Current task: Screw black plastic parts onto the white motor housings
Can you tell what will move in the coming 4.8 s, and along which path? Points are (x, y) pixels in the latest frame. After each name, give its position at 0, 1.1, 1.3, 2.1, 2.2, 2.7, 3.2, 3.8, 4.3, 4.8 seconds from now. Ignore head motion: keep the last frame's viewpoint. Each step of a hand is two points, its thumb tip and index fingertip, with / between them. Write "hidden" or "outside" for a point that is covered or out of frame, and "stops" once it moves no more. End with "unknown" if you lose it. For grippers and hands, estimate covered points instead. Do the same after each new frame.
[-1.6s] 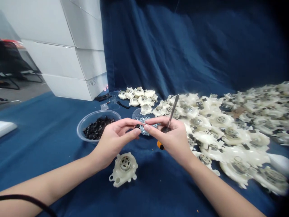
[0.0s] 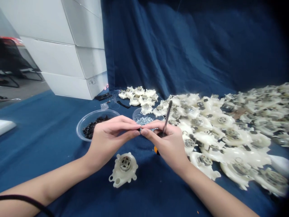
orange and black screwdriver: (163, 134) (152, 126) (152, 124) (151, 132) (150, 131) (147, 128) (144, 126) (144, 123) (145, 121) (145, 124)
small black plastic part: (139, 130) (118, 103) (121, 107) (122, 110) (121, 109) (115, 104) (111, 101) (112, 101) (109, 98) (110, 101)
small silver screw: (141, 130) (120, 103) (122, 107) (123, 109) (123, 109) (117, 104) (112, 101) stops
left hand: (138, 134)/(141, 128) (117, 101)/(120, 99) (120, 104)/(122, 102) (122, 106)/(124, 103) (121, 106)/(122, 102) (115, 100)/(117, 97) (111, 98)/(114, 94) (112, 99)/(113, 94) (108, 96)/(111, 92) (110, 98)/(113, 94)
right hand: (142, 131)/(142, 130) (147, 126)/(139, 118) (148, 127)/(142, 116) (146, 135)/(149, 126) (149, 133)/(149, 129) (143, 133)/(145, 121) (143, 133)/(145, 121) (145, 131)/(148, 126) (147, 128)/(145, 118) (149, 127)/(143, 126)

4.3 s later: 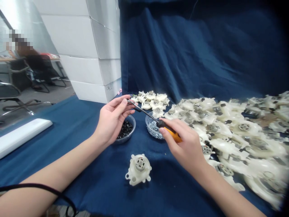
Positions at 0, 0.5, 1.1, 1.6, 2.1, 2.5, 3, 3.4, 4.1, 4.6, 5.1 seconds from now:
orange and black screwdriver: (159, 123) (159, 126) (158, 128) (160, 128) (162, 126) (166, 138) (182, 138) (203, 174) (174, 171) (170, 170) (168, 164)
small black plastic part: (129, 102) (130, 104) (131, 105) (131, 106) (127, 107) (129, 115) (147, 124) (169, 156) (157, 170) (153, 166) (156, 165)
left hand: (128, 100)/(130, 96) (130, 102)/(132, 98) (130, 102)/(132, 98) (131, 103)/(133, 99) (131, 107)/(126, 102) (130, 116)/(129, 112) (151, 127)/(149, 114) (167, 167)/(169, 164) (147, 187)/(149, 154) (151, 186)/(149, 153) (150, 191)/(147, 165)
right hand: (162, 130)/(160, 121) (164, 129)/(158, 128) (156, 135)/(159, 128) (156, 135)/(161, 130) (164, 130)/(160, 128) (169, 134)/(156, 138) (167, 143)/(169, 136) (172, 162)/(168, 148) (160, 171)/(156, 168) (158, 168)/(153, 168) (153, 168)/(155, 168)

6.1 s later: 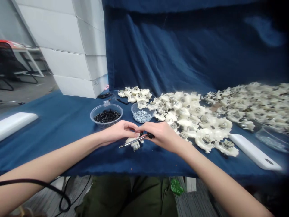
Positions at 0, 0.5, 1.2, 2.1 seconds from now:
orange and black screwdriver: (149, 135) (153, 139) (153, 141) (167, 170)
right hand: (143, 137)/(136, 131) (145, 138)/(148, 136) (145, 137)/(146, 137) (167, 176)/(164, 161)

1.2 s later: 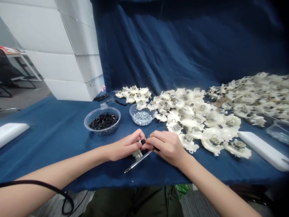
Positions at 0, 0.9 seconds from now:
orange and black screwdriver: (155, 148) (172, 181)
right hand: (146, 144)/(148, 143) (173, 188)/(169, 170)

